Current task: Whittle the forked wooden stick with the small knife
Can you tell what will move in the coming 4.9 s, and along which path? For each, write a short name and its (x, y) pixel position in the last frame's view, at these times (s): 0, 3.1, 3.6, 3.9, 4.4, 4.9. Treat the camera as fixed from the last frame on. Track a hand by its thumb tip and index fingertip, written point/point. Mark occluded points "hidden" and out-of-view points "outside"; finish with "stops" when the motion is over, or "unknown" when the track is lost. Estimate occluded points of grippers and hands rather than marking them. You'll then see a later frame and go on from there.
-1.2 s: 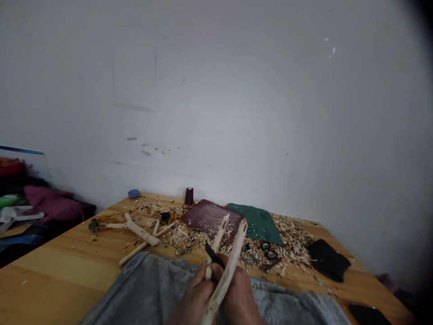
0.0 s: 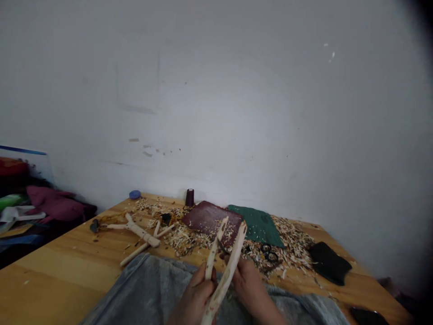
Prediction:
forked wooden stick: (225, 281) (223, 278) (223, 278) (223, 278) (224, 278) (217, 278)

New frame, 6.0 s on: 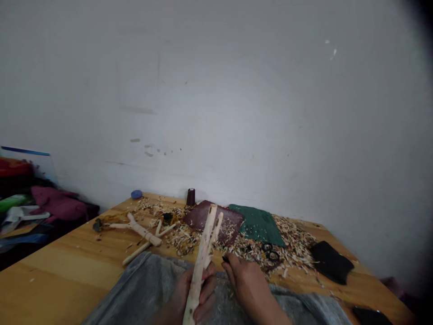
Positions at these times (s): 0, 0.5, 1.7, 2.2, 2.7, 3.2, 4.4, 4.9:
forked wooden stick: (200, 268) (196, 270) hidden (212, 273) (210, 272) (207, 269) (206, 273) (201, 270)
right hand: (227, 265)/(226, 264) (227, 263)/(226, 264) (226, 263)/(222, 267) (230, 259)/(228, 268) (230, 266)/(230, 281) (232, 261)/(233, 264) (235, 267)/(235, 287) (232, 265)/(234, 281)

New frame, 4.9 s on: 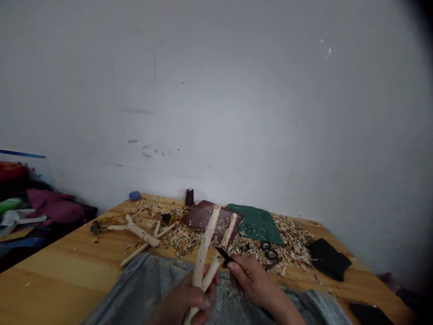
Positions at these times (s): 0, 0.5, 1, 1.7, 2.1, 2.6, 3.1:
forked wooden stick: (199, 270) (200, 272) (201, 271) (202, 268) (195, 266) stops
left hand: (206, 304)/(218, 283) (206, 307)/(218, 285) (206, 303)/(216, 283) (213, 291)/(217, 283) (210, 270)/(213, 264) stops
right hand: (230, 264)/(232, 281) (229, 267)/(231, 284) (225, 265)/(224, 266) (225, 259)/(224, 256) (225, 259)/(223, 265) (223, 262)/(221, 270) (223, 262)/(220, 279)

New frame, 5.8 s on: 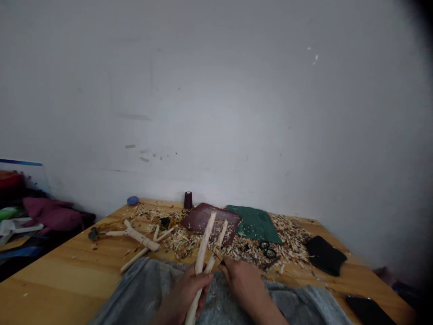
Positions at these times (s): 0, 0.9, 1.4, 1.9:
forked wooden stick: (199, 269) (202, 263) (204, 263) (207, 264)
small black knife: (222, 262) (225, 256) (229, 250) (228, 251)
left hand: (211, 272)/(208, 275) (213, 273)/(208, 282) (213, 274)/(211, 278) (216, 280)/(215, 264)
right hand: (224, 264)/(226, 267) (228, 259)/(228, 262) stops

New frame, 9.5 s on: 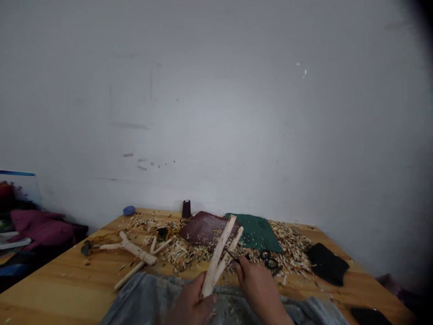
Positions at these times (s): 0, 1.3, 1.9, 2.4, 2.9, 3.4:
small black knife: (235, 258) (219, 276) (225, 267) (224, 266) (224, 268) (224, 263)
right hand: (237, 263)/(237, 268) (223, 277)/(223, 279) (227, 273)/(226, 275) stops

